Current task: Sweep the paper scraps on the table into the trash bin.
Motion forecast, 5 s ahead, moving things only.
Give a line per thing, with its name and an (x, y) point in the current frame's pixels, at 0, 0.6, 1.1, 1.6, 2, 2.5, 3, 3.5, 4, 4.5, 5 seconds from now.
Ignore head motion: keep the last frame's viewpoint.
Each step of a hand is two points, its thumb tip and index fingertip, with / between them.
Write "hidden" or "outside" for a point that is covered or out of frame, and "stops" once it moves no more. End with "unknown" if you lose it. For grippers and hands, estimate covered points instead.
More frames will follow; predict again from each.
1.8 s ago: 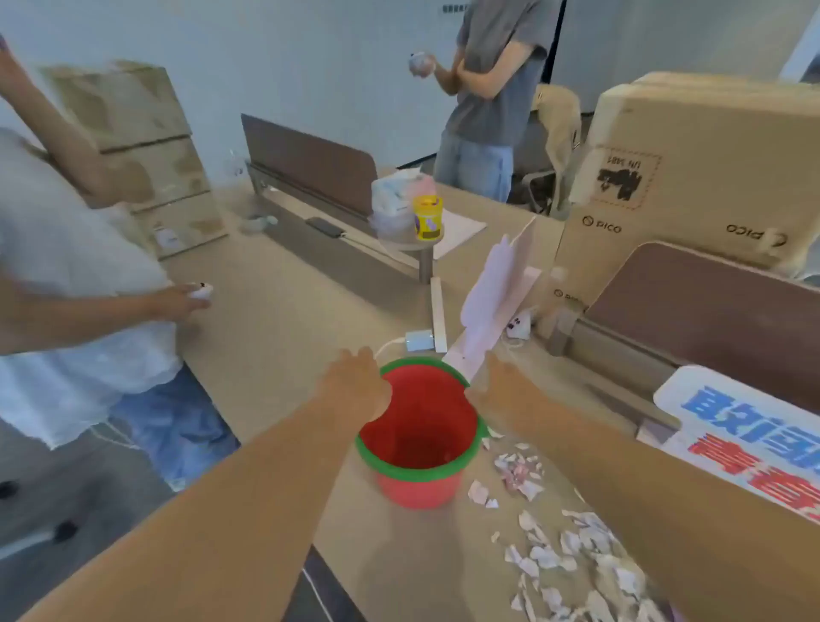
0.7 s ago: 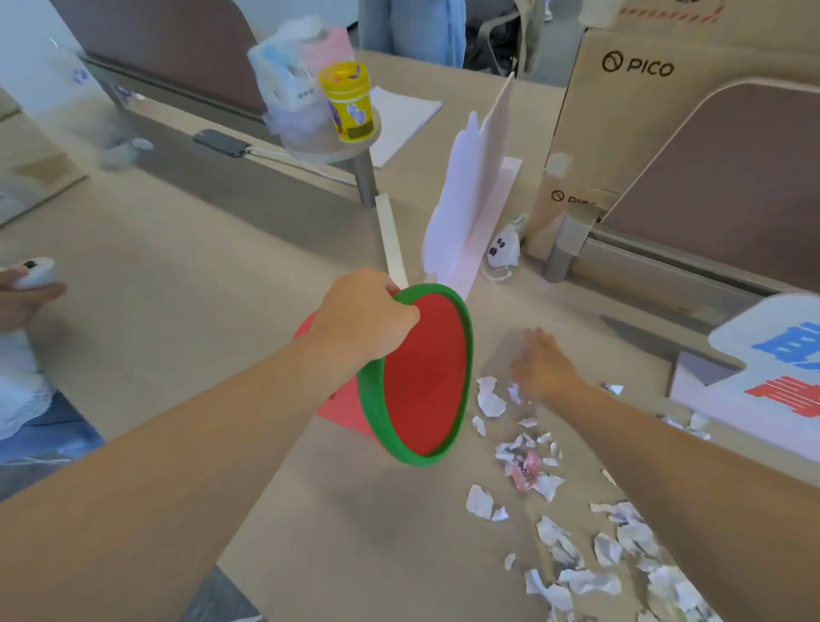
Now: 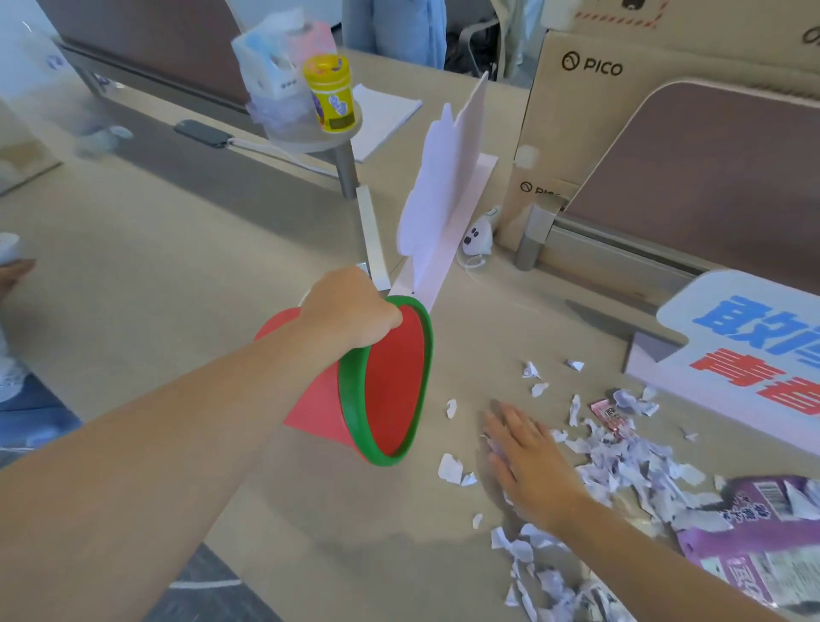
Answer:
red trash bin with green rim: (356, 382) (371, 402) (425, 420) (416, 408) (415, 422) (418, 445) (439, 430) (438, 415) (421, 422) (427, 437) (427, 436)
pile of white paper scraps: (615, 481) (620, 496) (638, 494) (635, 480) (644, 486) (646, 476) (646, 476) (646, 476) (634, 544) (657, 487) (634, 521)
left hand: (387, 318)/(374, 314) (405, 341)/(391, 343) (486, 368)/(475, 351) (469, 357)/(449, 353) (462, 362)/(431, 363) (458, 371)/(434, 376) (492, 354)/(471, 356) (490, 341)/(465, 349) (476, 349)/(455, 355) (487, 369)/(469, 367) (495, 368)/(465, 371)
right hand: (498, 447)/(496, 427) (496, 455)/(504, 438) (500, 502)/(532, 437) (524, 495)/(530, 498) (526, 400)/(516, 416) (417, 405)/(419, 395) (496, 390)/(483, 391) (485, 390)/(467, 385) (550, 369)/(555, 352) (553, 487)/(534, 443) (625, 394)/(623, 382)

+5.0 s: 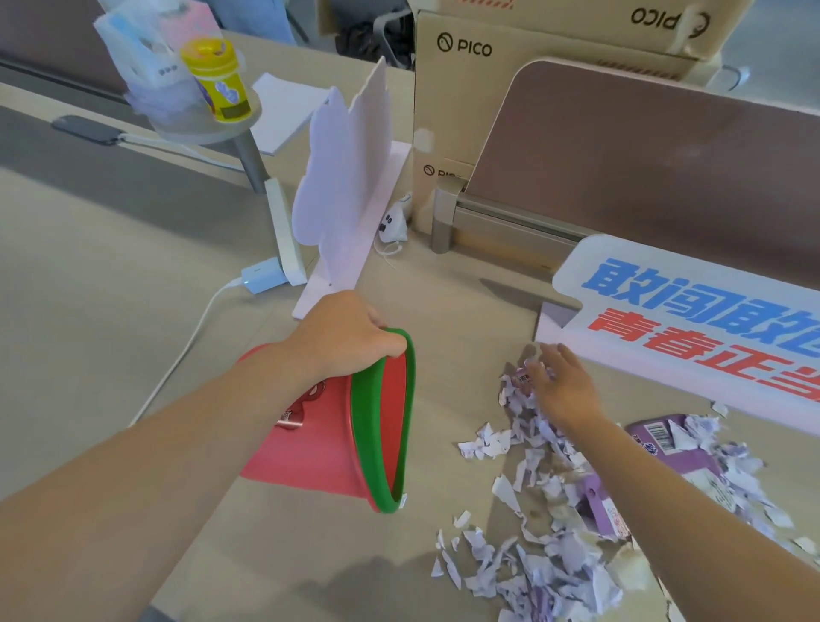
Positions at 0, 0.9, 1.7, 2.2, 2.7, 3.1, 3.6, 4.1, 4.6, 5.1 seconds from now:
red trash bin with green rim: (333, 423) (330, 422) (332, 452) (281, 466) (250, 493) (251, 495) (302, 469) (319, 451) (318, 453) (345, 485)
pile of white paper scraps: (545, 475) (541, 497) (575, 463) (571, 511) (571, 511) outside (577, 588) (576, 509) (567, 486) outside
left hand: (395, 346)/(371, 354) (398, 349)/(377, 358) (395, 370)/(384, 370) (329, 381)/(318, 384) (290, 407)/(284, 406) (307, 409)/(279, 417) (359, 388)/(350, 399) (377, 371)/(357, 377) (380, 378)/(360, 384) (413, 411)/(412, 401)
right hand: (530, 359)/(531, 349) (484, 402)/(490, 372) (469, 396)/(473, 411) (306, 433)/(315, 428) (393, 506)/(396, 480) (435, 559)/(451, 499) (432, 482)/(455, 426) (446, 448)/(452, 454) (463, 428)/(474, 452) (361, 448)/(362, 443)

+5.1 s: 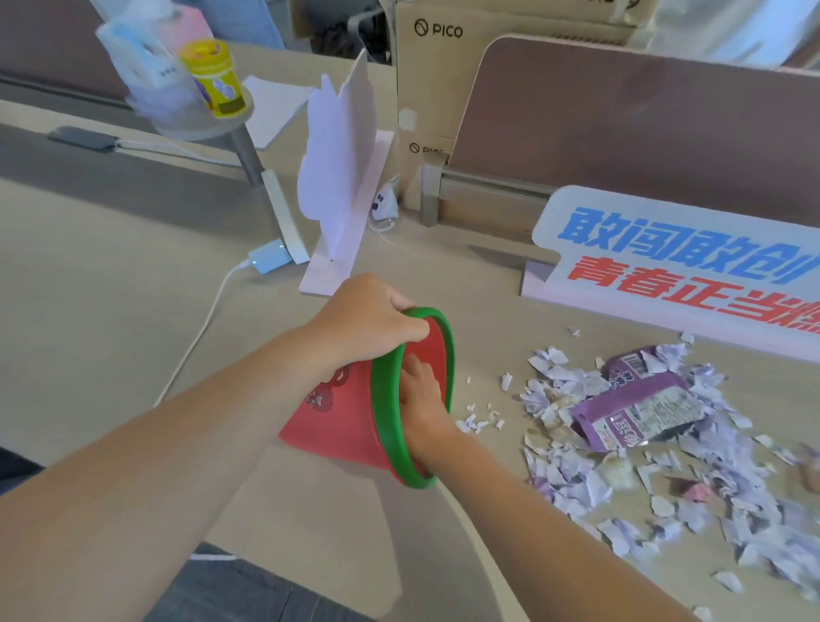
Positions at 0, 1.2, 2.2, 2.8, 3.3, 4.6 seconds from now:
red trash bin with green rim: (369, 400) (350, 416) (386, 399) (383, 377) (383, 375) (365, 375)
pile of white paper scraps: (641, 468) (634, 474) (669, 468) (684, 457) (699, 458) (726, 476)
left hand: (421, 332)/(419, 331) (402, 348)/(400, 353) (437, 330)/(427, 332) (437, 304)/(415, 313) (434, 305)/(430, 308) (411, 306)/(418, 308)
right hand: (379, 376)/(377, 382) (460, 396)/(463, 387) (395, 374)/(386, 377) (515, 369)/(523, 358) (462, 417)/(482, 405) (430, 327)/(420, 345)

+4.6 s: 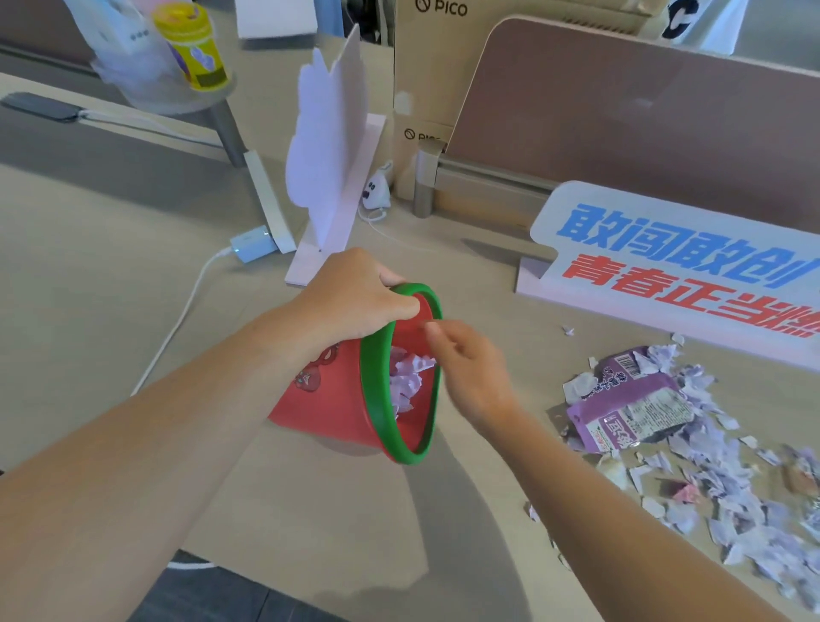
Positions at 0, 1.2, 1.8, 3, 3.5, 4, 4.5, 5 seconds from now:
red trash bin with green rim: (359, 376) (387, 392) (443, 411) (472, 466) (516, 506) (475, 521) (466, 514) (454, 507)
pile of white paper scraps: (705, 462) (705, 462) (705, 462) (747, 513) outside (772, 515) (738, 492) (738, 492)
crumpled beige wad: (612, 472) (612, 472) (612, 472) (612, 472) (612, 472) (602, 490) (582, 489) (491, 473)
left hand: (408, 303)/(414, 305) (452, 330)/(434, 334) (523, 358)/(504, 357) (538, 416)/(542, 408) (572, 425)/(577, 405) (535, 443)/(527, 433) (534, 440)/(517, 424) (518, 432)/(504, 416)
right hand: (427, 325)/(415, 343) (511, 414)/(507, 419) (505, 403)/(490, 395) (533, 484)/(544, 490) (512, 478)/(514, 486) (592, 502)/(598, 473) (590, 508)/(576, 492) (482, 488)/(475, 469)

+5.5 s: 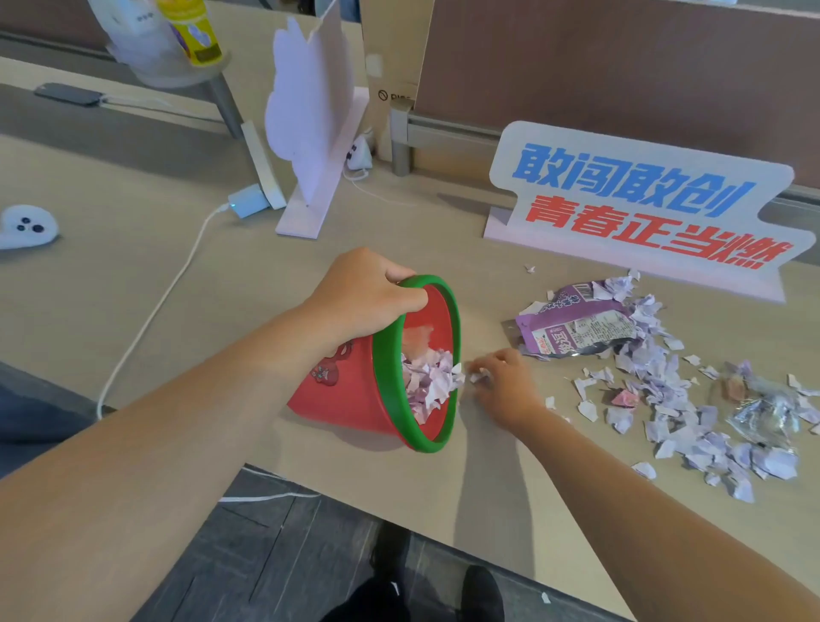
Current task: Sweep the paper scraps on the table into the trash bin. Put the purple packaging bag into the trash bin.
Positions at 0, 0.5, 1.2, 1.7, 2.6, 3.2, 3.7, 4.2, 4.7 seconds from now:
red trash bin with green rim: (379, 365) (369, 358) (366, 358) (433, 332) (452, 321) (433, 345) (440, 356) (457, 334) (463, 287)
crumpled beige wad: (416, 341) (404, 336) (402, 338) (460, 320) hidden hidden hidden hidden hidden
left hand: (416, 297)/(438, 294) (405, 289)/(417, 292) (404, 293)/(424, 290) (416, 274)/(408, 282) (459, 261)/(470, 257) (484, 295)/(475, 292) (485, 312)/(481, 304) (478, 279)/(483, 292) (500, 233)/(482, 240)
right hand: (480, 388)/(471, 373) (453, 336)/(442, 337) (452, 344)/(446, 346) (507, 341)/(516, 321) (560, 374)/(577, 358) (532, 386)/(557, 368) (542, 380)/(552, 405) (496, 280)/(488, 322) (525, 282)/(516, 281)

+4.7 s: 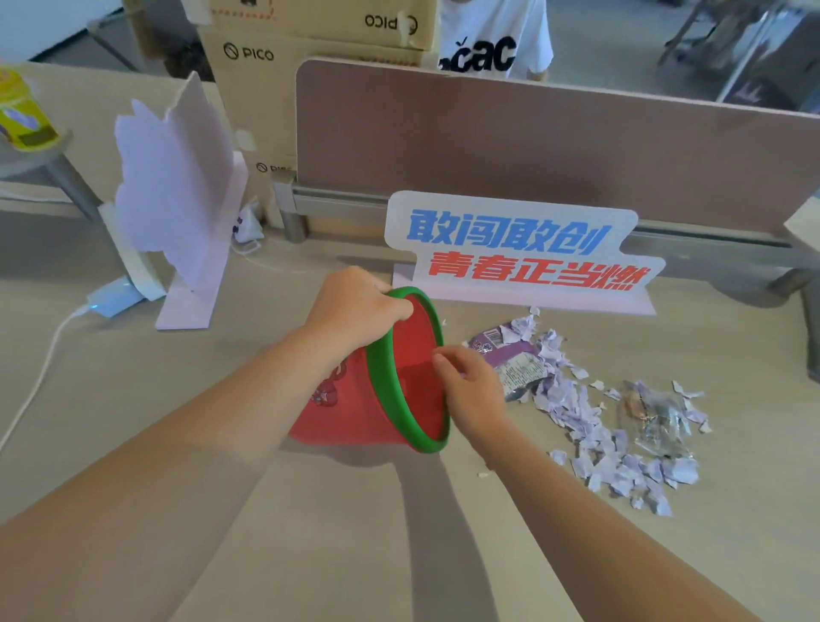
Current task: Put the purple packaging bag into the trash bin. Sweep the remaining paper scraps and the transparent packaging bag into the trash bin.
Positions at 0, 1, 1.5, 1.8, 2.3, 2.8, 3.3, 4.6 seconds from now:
red trash bin with green rim: (374, 376) (388, 351) (375, 364) (360, 371) (362, 360) (369, 347) (374, 378) (371, 367)
purple packaging bag: (510, 363) (474, 372) (427, 358) (415, 357) (393, 355) (402, 348) (413, 379) (411, 375)
pile of white paper scraps: (587, 430) (587, 430) (587, 430) (587, 430) (587, 430) (587, 430) (583, 430) (551, 461)
left hand: (402, 312)/(385, 324) (412, 291)/(394, 290) (404, 300)/(384, 303) (375, 302)/(363, 318) (386, 293)/(364, 300) (385, 284)/(359, 278) (420, 317)/(399, 317) (431, 312)/(417, 312)
right hand: (437, 353)/(429, 352) (485, 336)/(495, 347) (448, 312)/(456, 319) unknown

